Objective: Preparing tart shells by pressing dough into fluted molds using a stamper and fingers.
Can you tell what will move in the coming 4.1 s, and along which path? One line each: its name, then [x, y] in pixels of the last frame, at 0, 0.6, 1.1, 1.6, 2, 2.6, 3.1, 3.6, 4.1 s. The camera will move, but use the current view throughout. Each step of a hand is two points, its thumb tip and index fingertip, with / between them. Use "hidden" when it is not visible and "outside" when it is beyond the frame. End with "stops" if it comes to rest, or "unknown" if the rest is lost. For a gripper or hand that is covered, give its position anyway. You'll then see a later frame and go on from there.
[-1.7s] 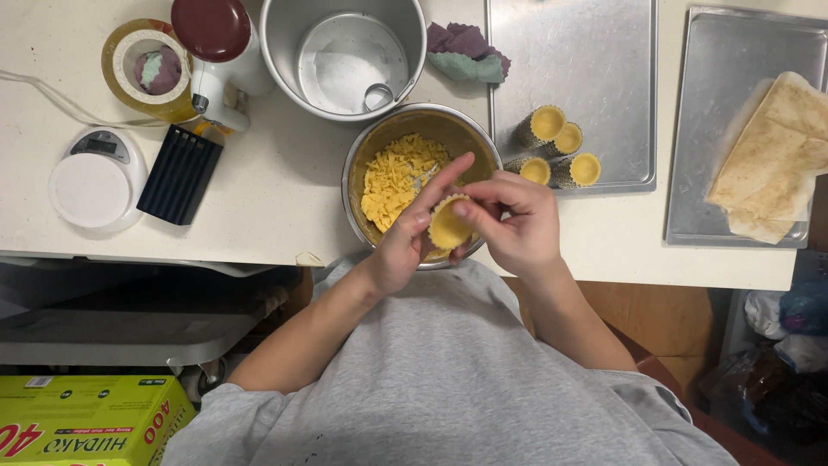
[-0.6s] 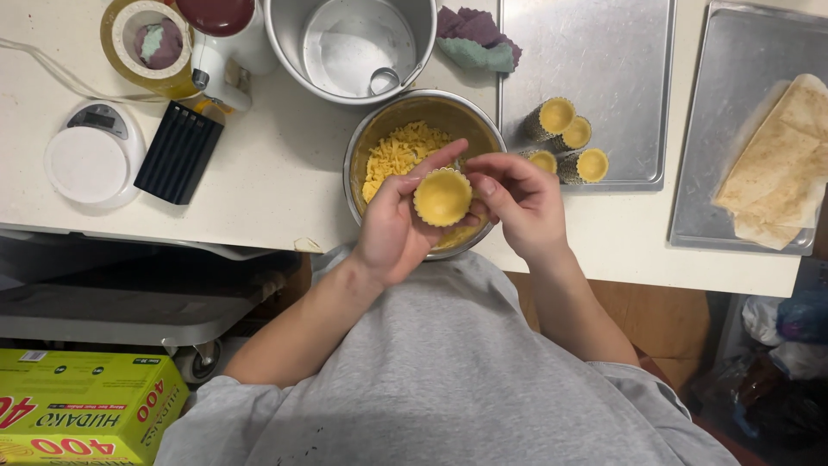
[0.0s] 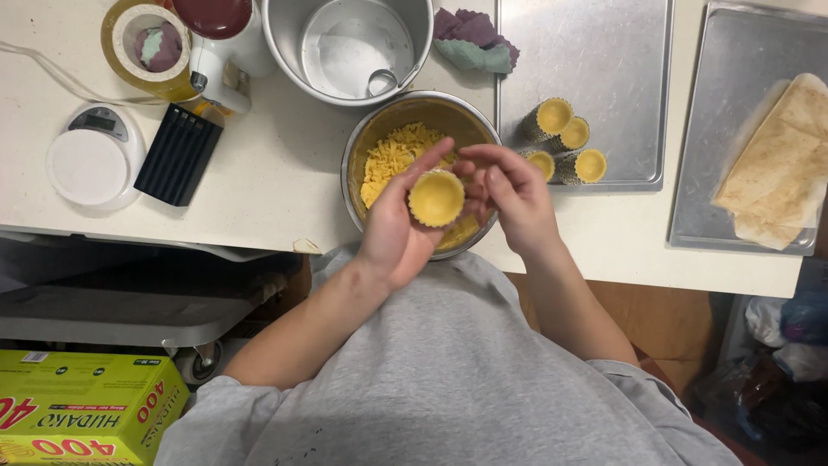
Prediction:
fluted tart mold lined with dough: [436, 198] [445, 206] [443, 211] [432, 205] [443, 211] [442, 217] [442, 215] [439, 214] [431, 200]
left hand: [412, 168]/[451, 142] [426, 165]/[468, 159] [426, 175]/[459, 157] [410, 179]/[445, 153] [425, 176]/[456, 163] [431, 182]/[454, 161] [425, 176]/[455, 161] [403, 161]/[452, 156] [384, 155]/[438, 151]
right hand: [490, 172]/[469, 156] [438, 244]/[445, 175] [486, 181]/[461, 169] [426, 243]/[440, 178] [439, 210]/[447, 183] [448, 202]/[448, 189] [454, 200]/[451, 179] [446, 205]/[444, 182] [453, 194]/[459, 140]

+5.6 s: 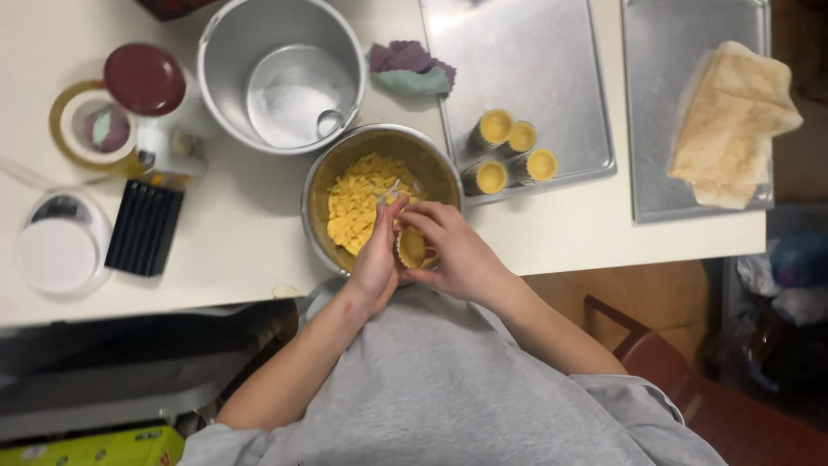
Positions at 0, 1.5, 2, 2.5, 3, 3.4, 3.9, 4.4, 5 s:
fluted tart mold lined with dough: [410, 246] [524, 133] [521, 135] [499, 135] stops
yellow pastry dough: [362, 198] [362, 198] [362, 198] [362, 198] [370, 228] [368, 228] [376, 264] [374, 236] [369, 206]
stainless steel mixing bowl: [382, 203] [382, 203] [382, 203] [382, 203] [382, 203] [382, 203] [369, 229] [372, 217] [372, 217]
left hand: [375, 207]/[408, 196] [378, 201]/[408, 200] [376, 203]/[407, 202] [368, 205]/[359, 182] [388, 273]/[377, 245] [372, 229]/[348, 204] [377, 275]/[369, 276] [392, 247]/[370, 251] [376, 209]/[365, 185]
right hand: [406, 275]/[400, 216] [515, 155]/[525, 126] [513, 155]/[525, 124] [541, 143]/[557, 120] [365, 213]/[366, 187] [373, 215]/[380, 189] [379, 263]/[392, 260] [388, 222]/[397, 235] [393, 193]/[374, 201]

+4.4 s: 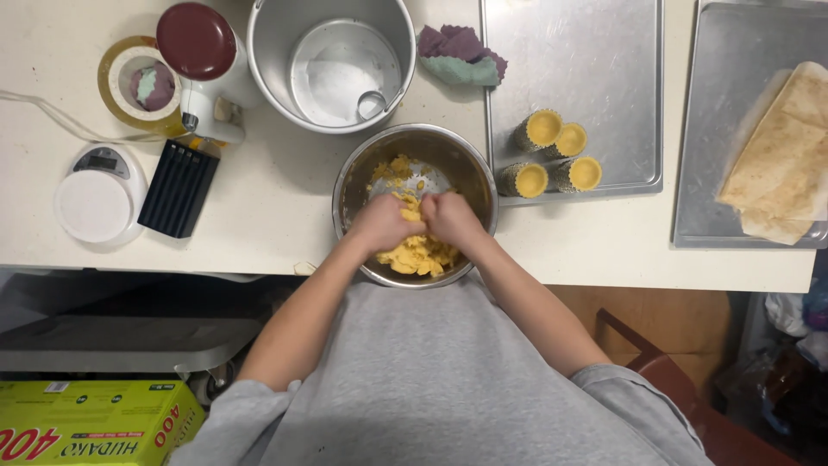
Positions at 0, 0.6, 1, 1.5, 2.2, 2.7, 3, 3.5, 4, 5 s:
yellow pastry dough: [411, 217] [413, 187] [431, 187] [416, 186] [443, 196] [408, 182] [424, 196] [435, 188] [423, 190] [426, 183]
left hand: [425, 230]/[401, 230] [417, 190]/[407, 161] [430, 203]/[416, 156] [440, 177]/[428, 184] [432, 199]/[420, 156] [427, 181]/[420, 174] [453, 197]/[440, 195] [458, 218]/[435, 154] [440, 182]/[439, 185] [439, 169]/[442, 158]
right hand: [422, 202]/[429, 216] [434, 173]/[412, 179] [429, 171]/[423, 173] [463, 182]/[403, 187] [438, 178]/[430, 191] [470, 170]/[418, 161] [464, 168]/[421, 165] [444, 152]/[419, 168] [466, 157]/[413, 156] [465, 175]/[438, 154]

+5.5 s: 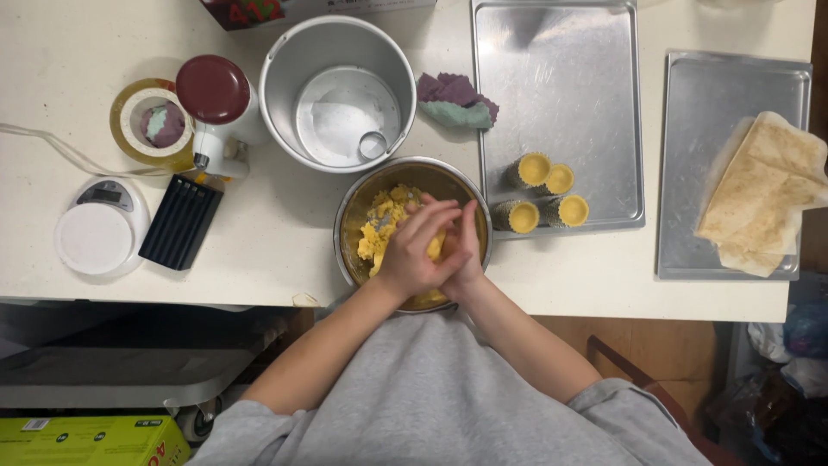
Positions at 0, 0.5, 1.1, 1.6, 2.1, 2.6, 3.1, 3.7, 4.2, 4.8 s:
yellow pastry dough: [436, 243] [433, 226] [414, 238] [405, 287] [419, 235] [428, 228] [424, 216] [438, 221] [422, 232] [436, 248]
left hand: [471, 252]/[455, 208] [446, 234]/[433, 179] [409, 281]/[393, 209] [422, 310]/[405, 290] [419, 224]/[411, 222] [440, 225]/[422, 190] [444, 213]/[428, 199] [405, 217]/[400, 200] [449, 226]/[430, 220] [419, 232]/[417, 198]
right hand: [474, 202]/[416, 204] [473, 203]/[433, 187] [415, 245]/[423, 216] [401, 270]/[411, 265] [435, 203]/[411, 217] [430, 203]/[421, 208] [478, 189]/[435, 179] [460, 199]/[450, 200] [439, 209]/[417, 215] [471, 209]/[418, 204]

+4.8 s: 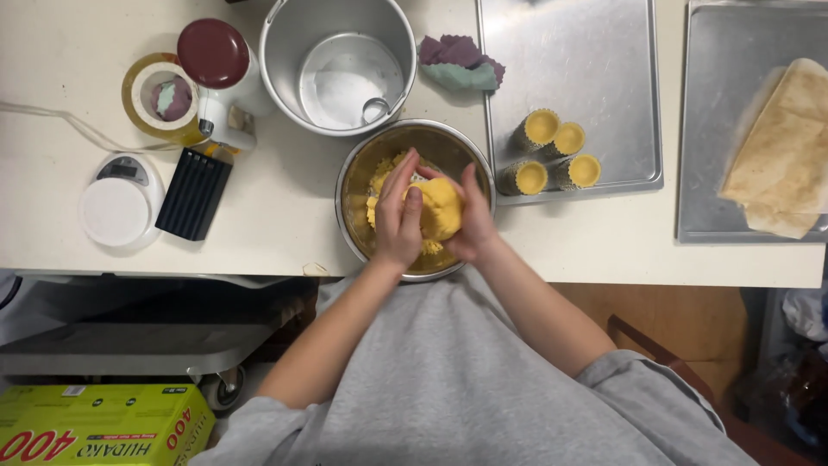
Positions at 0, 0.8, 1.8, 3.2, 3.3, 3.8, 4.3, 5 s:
yellow pastry dough: [436, 208] [409, 205] [432, 196] [405, 191] [405, 204] [411, 190] [385, 184] [428, 203]
left hand: [416, 189]/[415, 157] [417, 184]/[414, 181] [408, 160]/[419, 148] [417, 163]/[416, 159] [396, 167]/[401, 175] [417, 183]/[396, 129] [405, 164]/[395, 166] [462, 218]/[445, 164]
right hand: [471, 168]/[419, 168] [471, 163]/[420, 160] [470, 170]/[443, 154] [446, 167]/[413, 170] [432, 171]/[409, 175] [405, 153]/[394, 167] [437, 150]/[397, 161] [469, 162]/[412, 168]

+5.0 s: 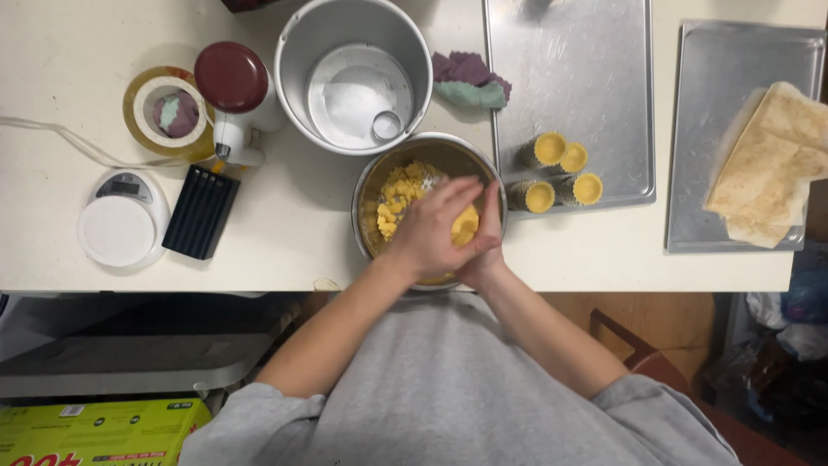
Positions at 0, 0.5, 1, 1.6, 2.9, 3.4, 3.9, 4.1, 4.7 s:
yellow pastry dough: [459, 225] [462, 203] [448, 216] [452, 201] [387, 216] [428, 217] [432, 200] [437, 204] [442, 224]
left hand: [499, 244]/[479, 189] [461, 173]/[468, 173] [473, 200]/[463, 197] [484, 210]/[461, 158] [369, 182]/[386, 187] [409, 180]/[427, 188] [435, 178]/[433, 164] [453, 184]/[448, 175] [443, 197]/[442, 191]
right hand: [498, 185]/[439, 188] [499, 186]/[448, 178] [478, 169]/[452, 190] [485, 152]/[429, 159] [400, 271]/[415, 276] [443, 187]/[441, 197] [441, 196]/[439, 164] [464, 205]/[448, 159] [482, 193]/[446, 182]

